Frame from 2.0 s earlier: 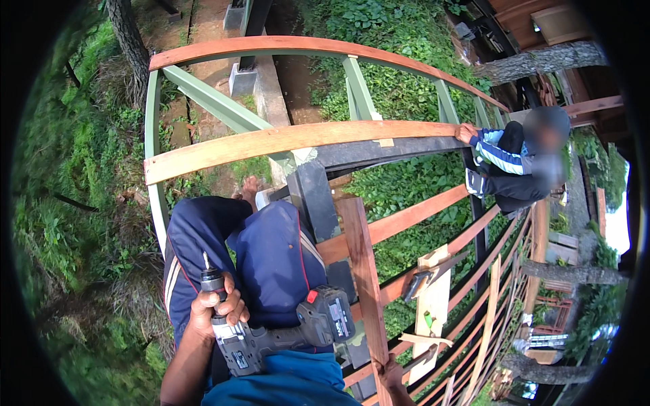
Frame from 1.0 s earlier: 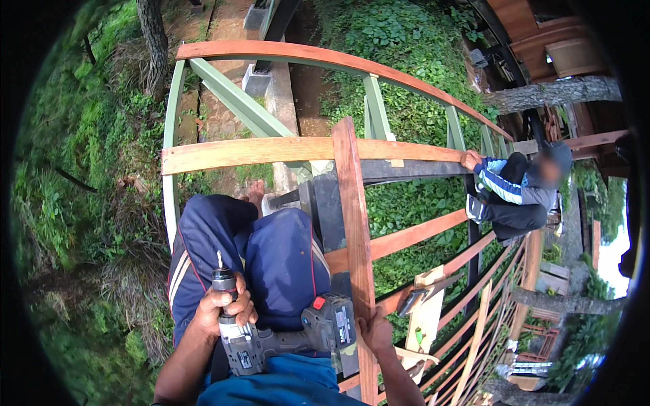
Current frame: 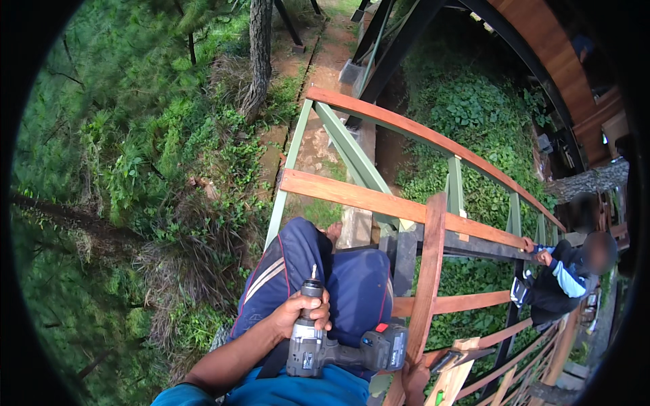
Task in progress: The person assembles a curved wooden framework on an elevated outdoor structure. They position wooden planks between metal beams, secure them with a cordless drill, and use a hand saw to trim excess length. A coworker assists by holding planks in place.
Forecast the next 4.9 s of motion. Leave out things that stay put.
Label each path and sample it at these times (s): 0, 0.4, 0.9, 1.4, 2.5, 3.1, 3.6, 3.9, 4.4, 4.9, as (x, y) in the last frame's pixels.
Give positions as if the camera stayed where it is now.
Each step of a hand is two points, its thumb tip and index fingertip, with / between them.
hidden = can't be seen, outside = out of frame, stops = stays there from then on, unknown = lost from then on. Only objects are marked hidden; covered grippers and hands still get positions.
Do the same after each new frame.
gray cordless drill: (343, 355) (343, 357) (343, 357) (344, 349) (311, 350) (329, 358) (328, 360) (324, 360) (315, 357) (309, 352)
long reddish wooden plank: (424, 310) (380, 291) (380, 290) (383, 292) (366, 295) (377, 285) (392, 287) (400, 289) (410, 272) (438, 288)
left hand: (316, 302)/(325, 300) (311, 303)/(321, 302) (312, 305)/(323, 303) (300, 295)/(314, 295) (258, 302)/(270, 300) (271, 312)/(285, 309) (276, 315)/(288, 312) (281, 321)/(292, 316) (296, 319)/(305, 313) (287, 315)/(295, 309)
right hand: (404, 363)/(418, 360) (375, 372)/(378, 371) (370, 373)/(375, 373) (372, 329)/(386, 326) (359, 383)/(372, 381) (366, 372)/(379, 370) (384, 316)/(398, 316) (390, 316)/(404, 313) (387, 331)/(396, 311) (430, 316)/(442, 308)

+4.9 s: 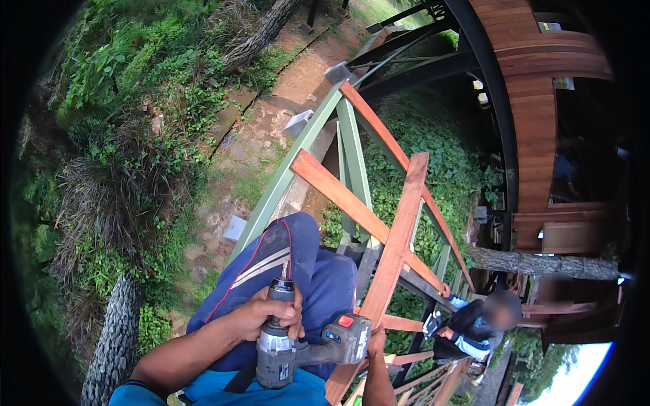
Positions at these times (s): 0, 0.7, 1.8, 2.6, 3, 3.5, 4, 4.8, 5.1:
gray cordless drill: (313, 354) (312, 353) (300, 350) (299, 342) (299, 340) (300, 348) (279, 317) (323, 344) (323, 344)
long reddish wooden plank: (376, 304) (372, 307) (359, 325) stops
left hand: (291, 313)/(296, 306) (285, 312)/(290, 307) (318, 289)/(315, 289) (293, 136)/(270, 153) (297, 138)/(272, 157) (268, 137)/(269, 149) (353, 292)/(350, 269) (350, 342)/(351, 323) (340, 327)/(342, 312)
right hand: (364, 328)/(374, 322) (380, 324)/(393, 321) (295, 369)/(316, 326) (290, 366)/(312, 320) (289, 364)/(309, 319) (284, 360)/(308, 319) (251, 344)/(266, 309) (355, 391)/(359, 388) (352, 394)/(354, 393)

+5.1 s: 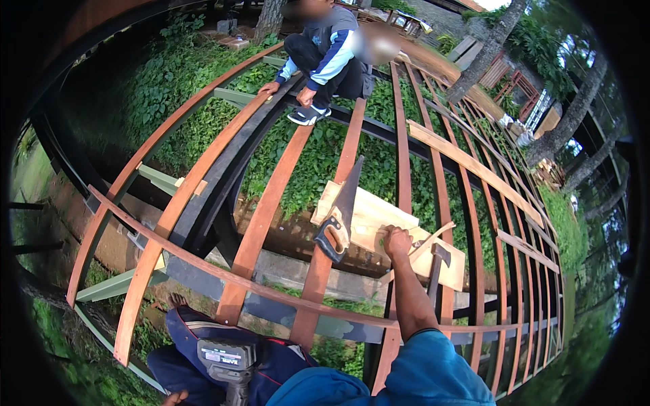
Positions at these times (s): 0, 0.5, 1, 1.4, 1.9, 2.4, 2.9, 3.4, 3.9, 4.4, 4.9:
gray cordless drill: (236, 378) (236, 378) (236, 378) (239, 386) (243, 396) (241, 397) (239, 397) (228, 363) (233, 376) stops
small pale wood shim: hidden (364, 233) (296, 228) (193, 329) (125, 398) (144, 362) (143, 361) (132, 399) (225, 368) (386, 230) hidden
left hand: outside/(178, 394) outside/(171, 397) outside/(165, 397) outside/(149, 400) (126, 402)/(119, 397) (142, 365)/(141, 367) (139, 362)/(138, 363) (129, 402)/(128, 398) (214, 380)/(203, 369) (171, 396)/(164, 385) outside
right hand: (385, 234)/(386, 229) (360, 237)/(363, 228) (304, 232)/(295, 228) (167, 402)/(152, 401) outside/(202, 402) outside/(207, 401) (215, 405)/(205, 400) (210, 402)/(191, 387) (244, 372)/(227, 357) (398, 228)/(401, 221) (398, 266)/(396, 277)

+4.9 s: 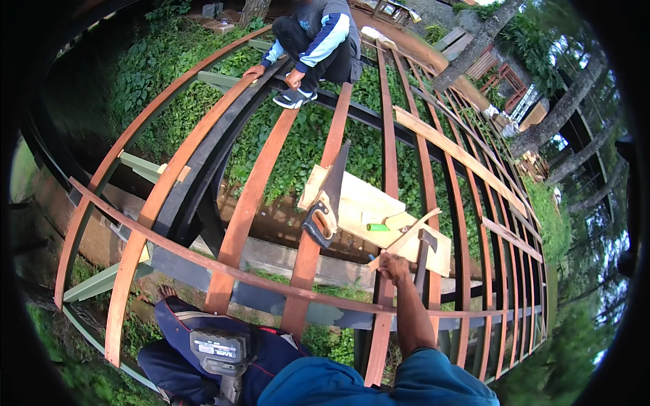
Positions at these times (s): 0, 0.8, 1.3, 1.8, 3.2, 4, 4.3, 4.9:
hand saw: (328, 199) (328, 199) (328, 199) (328, 199) (328, 199) (349, 194) (224, 148) (125, 329)
thin wood strip: (404, 238) (414, 232) (417, 228) (417, 228) (417, 228) hidden hidden hidden
flat tan wood offcut: (399, 221) (399, 221) (403, 218) (389, 219) outside (109, 357) (107, 326) (106, 326)
left hand: outside outside outside outside outside/(137, 384) (114, 355)/(106, 348) (110, 327)/(110, 326) (107, 330)/(115, 336)
right hand: (385, 251)/(383, 263) (395, 246)/(397, 250) (382, 227)/(393, 217) (393, 224)/(400, 224) (243, 307)/(235, 287) (341, 208)/(355, 187) (280, 223)/(278, 203) (164, 336)/(139, 314)

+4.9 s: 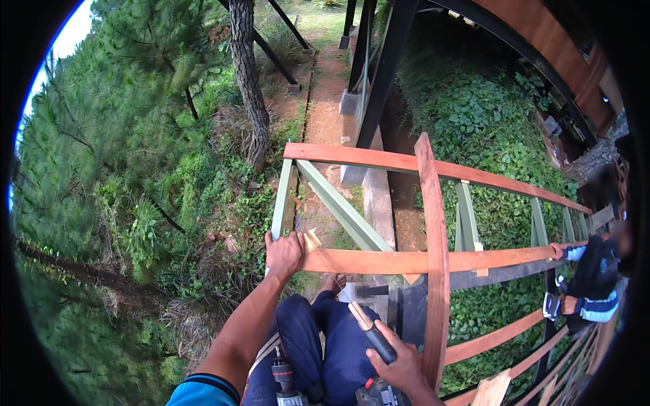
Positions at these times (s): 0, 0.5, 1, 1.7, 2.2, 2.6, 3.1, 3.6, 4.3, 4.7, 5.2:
hand saw: (357, 313) (327, 269) (314, 246) (319, 258) (328, 290) (315, 248) (314, 252) (312, 249) (322, 261) (321, 270) (321, 288)
flat tan wood offcut: (311, 241) (312, 242) (310, 243) (321, 248) (320, 240) (319, 240) (322, 242) stops
left hand: (300, 235)/(295, 242) (303, 237)/(297, 247) (303, 238)/(297, 246) (316, 241)/(308, 248) (318, 236)/(311, 246) (318, 234)/(310, 245) (317, 235)/(309, 245) (319, 235)/(311, 245) (318, 237)/(310, 247) (320, 237)/(311, 249) (316, 236)/(307, 245)
right hand: (368, 353)/(379, 320) (359, 340)/(368, 307) (337, 295)/(345, 267) (337, 312)/(353, 280) (352, 358)/(367, 326) (326, 311)/(338, 283) (325, 315)/(335, 290) (335, 304)/(345, 275) (331, 314)/(344, 291) (338, 334)/(351, 307) (329, 358)/(351, 323)

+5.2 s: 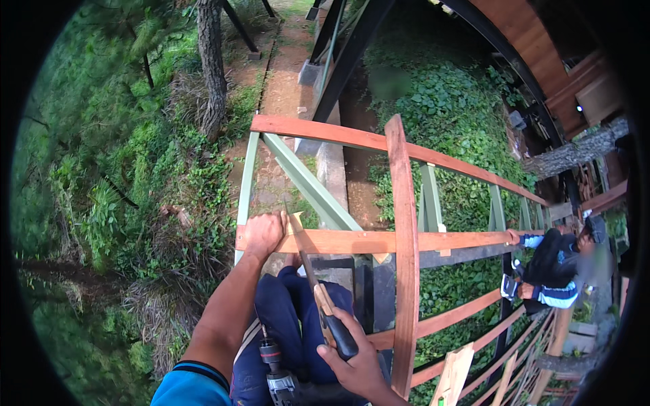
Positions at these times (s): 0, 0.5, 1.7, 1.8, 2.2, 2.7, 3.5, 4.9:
hand saw: (312, 279) (491, 375) (464, 400) stops
flat tan wood offcut: (291, 222) (258, 192) (379, 395) hidden hidden hidden hidden (427, 353)
left hand: (283, 214)/(274, 224) (269, 194)/(247, 196) (355, 402)/(348, 400) (350, 405)/(343, 403) outside (358, 400)/(343, 396) (312, 404)/(308, 390) outside/(388, 369)
right hand: (319, 346)/(337, 309) (437, 401)/(458, 391) (374, 405)/(391, 390) (359, 395)/(369, 386) (367, 393)/(360, 390) (353, 363)/(351, 358) (324, 391)/(322, 381) (442, 370)/(434, 366)

